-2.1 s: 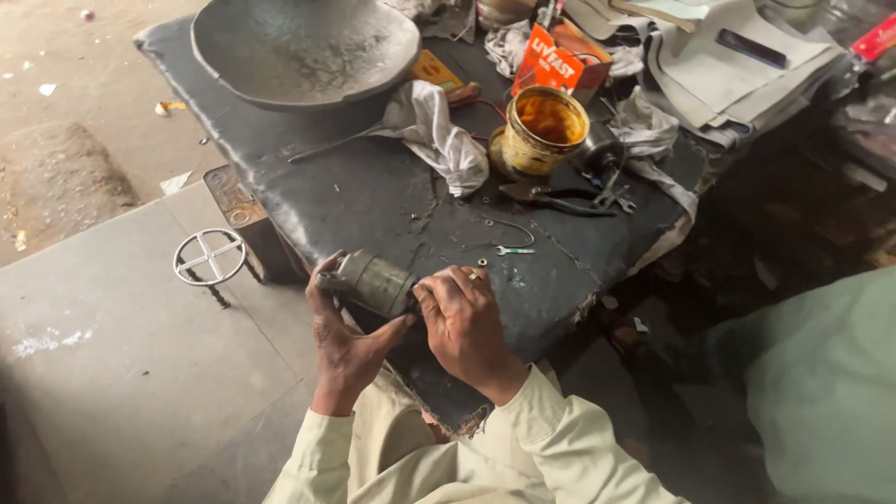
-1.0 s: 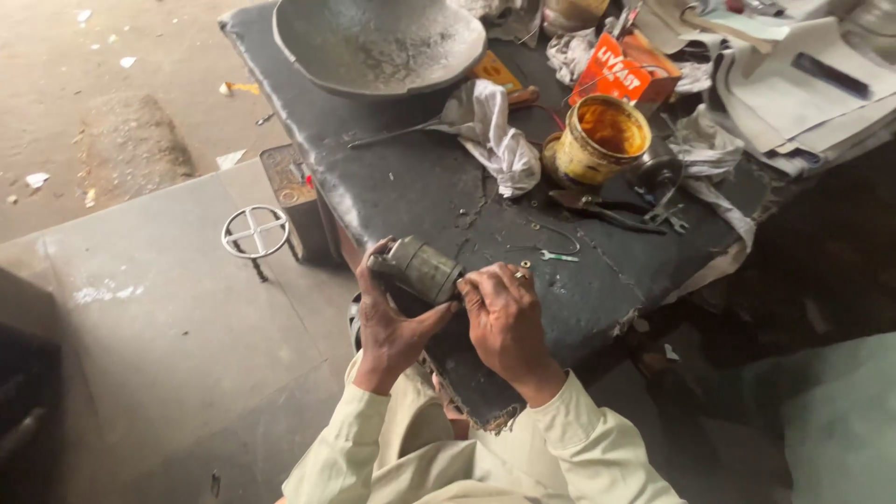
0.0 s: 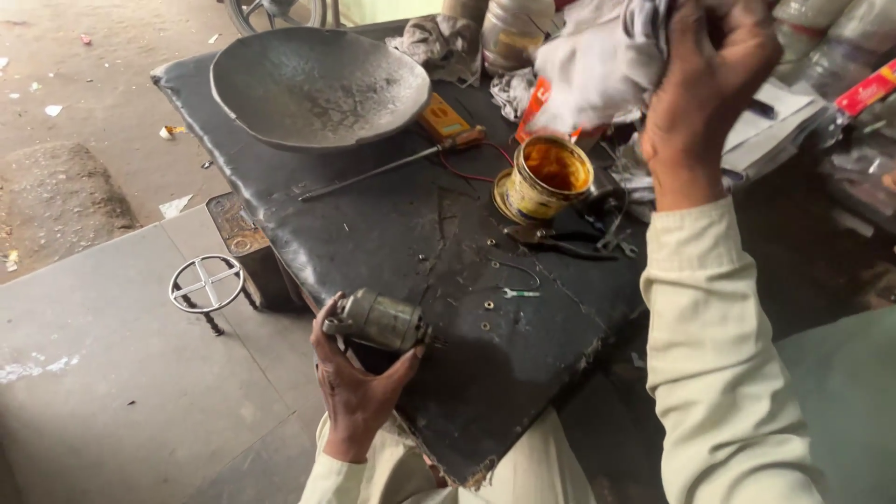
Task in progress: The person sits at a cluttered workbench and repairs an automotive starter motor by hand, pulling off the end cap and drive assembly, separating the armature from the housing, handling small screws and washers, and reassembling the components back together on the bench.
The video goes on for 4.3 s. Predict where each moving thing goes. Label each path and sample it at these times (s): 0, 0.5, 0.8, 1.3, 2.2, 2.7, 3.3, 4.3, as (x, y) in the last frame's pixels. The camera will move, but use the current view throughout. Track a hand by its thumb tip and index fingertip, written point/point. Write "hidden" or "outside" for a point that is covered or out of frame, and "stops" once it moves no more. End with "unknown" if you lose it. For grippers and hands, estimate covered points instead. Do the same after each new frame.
cylindrical metal starter motor: (381, 319) (418, 346) (410, 325) (420, 286) (414, 308) (414, 313) (389, 308) (405, 310)
white cloth rag: (599, 67) (580, 310) (561, 289) (571, 308) stops
left hand: (419, 349)/(334, 299) (428, 371)/(422, 301) (421, 366)/(411, 299) (444, 301)/(421, 264) (451, 334)/(408, 275) (449, 327)/(410, 286) (420, 301)/(396, 286) (439, 323)/(422, 290)
right hand: outside/(665, 19) (556, 286)/(569, 250) (573, 291)/(570, 272) (505, 289)/(501, 274) (449, 297)/(433, 275) (441, 299)/(428, 285) (415, 355)/(419, 288) (414, 359)/(424, 292)

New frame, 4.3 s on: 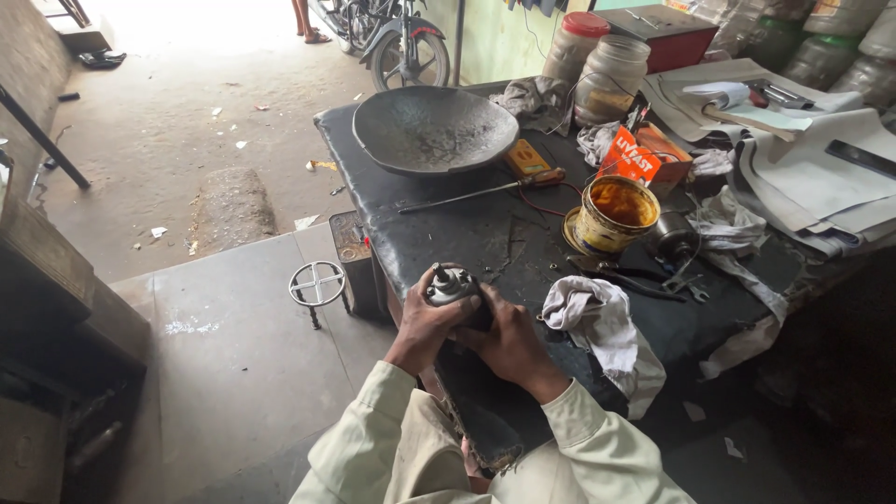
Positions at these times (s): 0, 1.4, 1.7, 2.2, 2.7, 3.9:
cylindrical metal starter motor: (452, 290) (471, 293) (483, 304) (490, 324) (541, 393) (549, 384)
left hand: (477, 303)/(469, 276) (500, 307)/(477, 275) (509, 320)/(469, 278) (507, 340)/(468, 306) (540, 425)/(551, 352) (547, 419)/(564, 359)
right hand: (453, 333)/(471, 280) (487, 286)/(481, 281) (510, 294)/(502, 287) (489, 317)/(490, 297) (560, 410)/(566, 388) (562, 398)/(572, 385)

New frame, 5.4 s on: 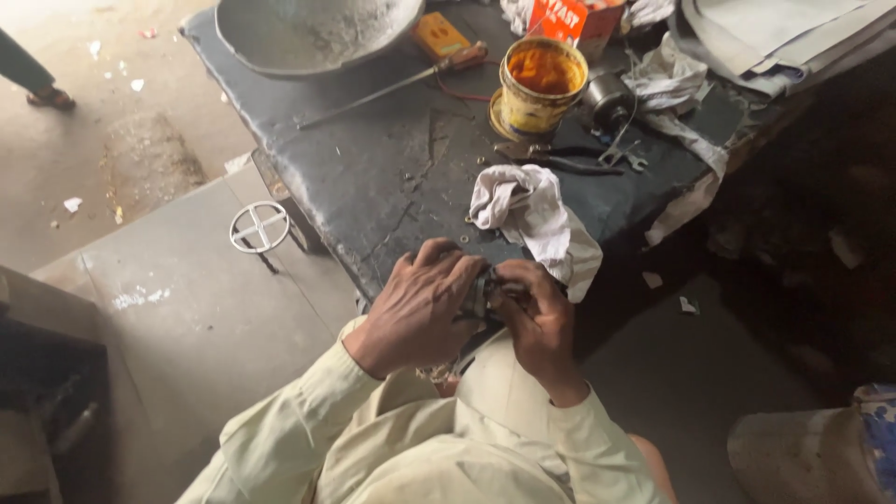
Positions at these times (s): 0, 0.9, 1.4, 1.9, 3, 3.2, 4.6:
cylindrical metal starter motor: (479, 294) (478, 286) (451, 289) (453, 280) stops
left hand: (472, 322)/(483, 257) (483, 323)/(477, 247) (478, 323)/(387, 237) (477, 316)/(395, 227) stops

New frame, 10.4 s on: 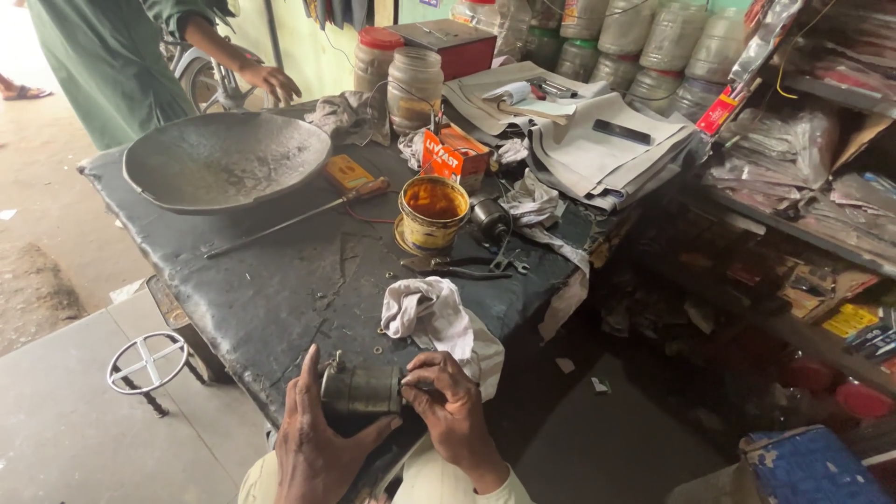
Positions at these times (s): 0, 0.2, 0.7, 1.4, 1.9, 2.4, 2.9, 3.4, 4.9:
cylindrical metal starter motor: (363, 389) (363, 390) (368, 387) (314, 359) (308, 336) (308, 336) (308, 336) (308, 336) (297, 353)
white cloth rag: (437, 319) (437, 319) (437, 319) (462, 331) (503, 368) (251, 486) outside (177, 417) hidden
left hand: (396, 421)/(304, 343) (397, 422)/(307, 344) (402, 419)/(309, 346) (334, 391)/(275, 307) (336, 395)/(270, 306) (272, 413)/(271, 386) (223, 480)/(227, 475) (215, 491)/(223, 464) (307, 342)/(275, 320)
right hand: (403, 392)/(406, 384) (402, 386)/(406, 383) (415, 370)/(423, 351) (455, 338)/(478, 316) (518, 331)/(510, 330) outside/(287, 440) outside (269, 449)/(255, 424) (377, 332)/(374, 325)

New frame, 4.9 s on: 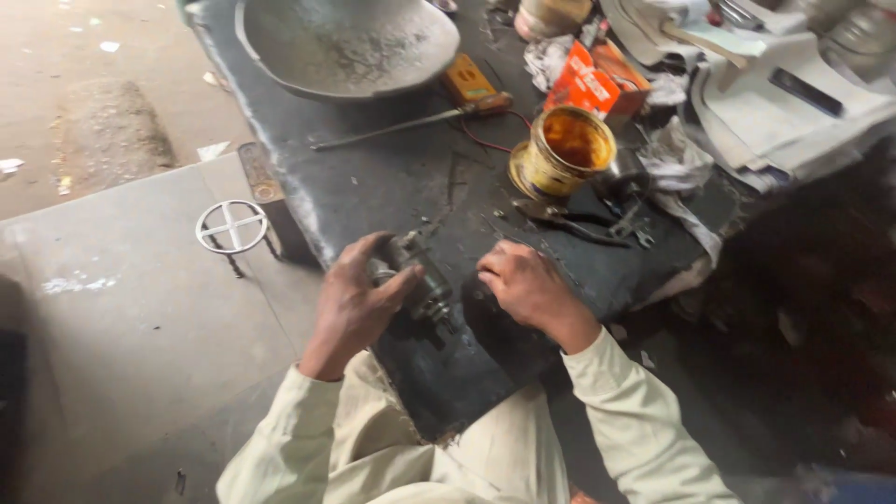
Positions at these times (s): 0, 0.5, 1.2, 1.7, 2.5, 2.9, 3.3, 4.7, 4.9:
cylindrical metal starter motor: (413, 284) (408, 281) (405, 282) (403, 282) (403, 278) (409, 276) (417, 273) (427, 267) (427, 265)
small brass nut: hidden (440, 226) (426, 237) (424, 236) (426, 235) hidden hidden hidden hidden
right hand: (483, 275)/(481, 267) (442, 223)/(439, 216) (426, 232)/(421, 225) (423, 232)/(424, 229) (428, 235)/(422, 225) (501, 210)/(499, 201) (509, 211)/(507, 206) (493, 291)/(492, 284) (513, 234)/(515, 225)

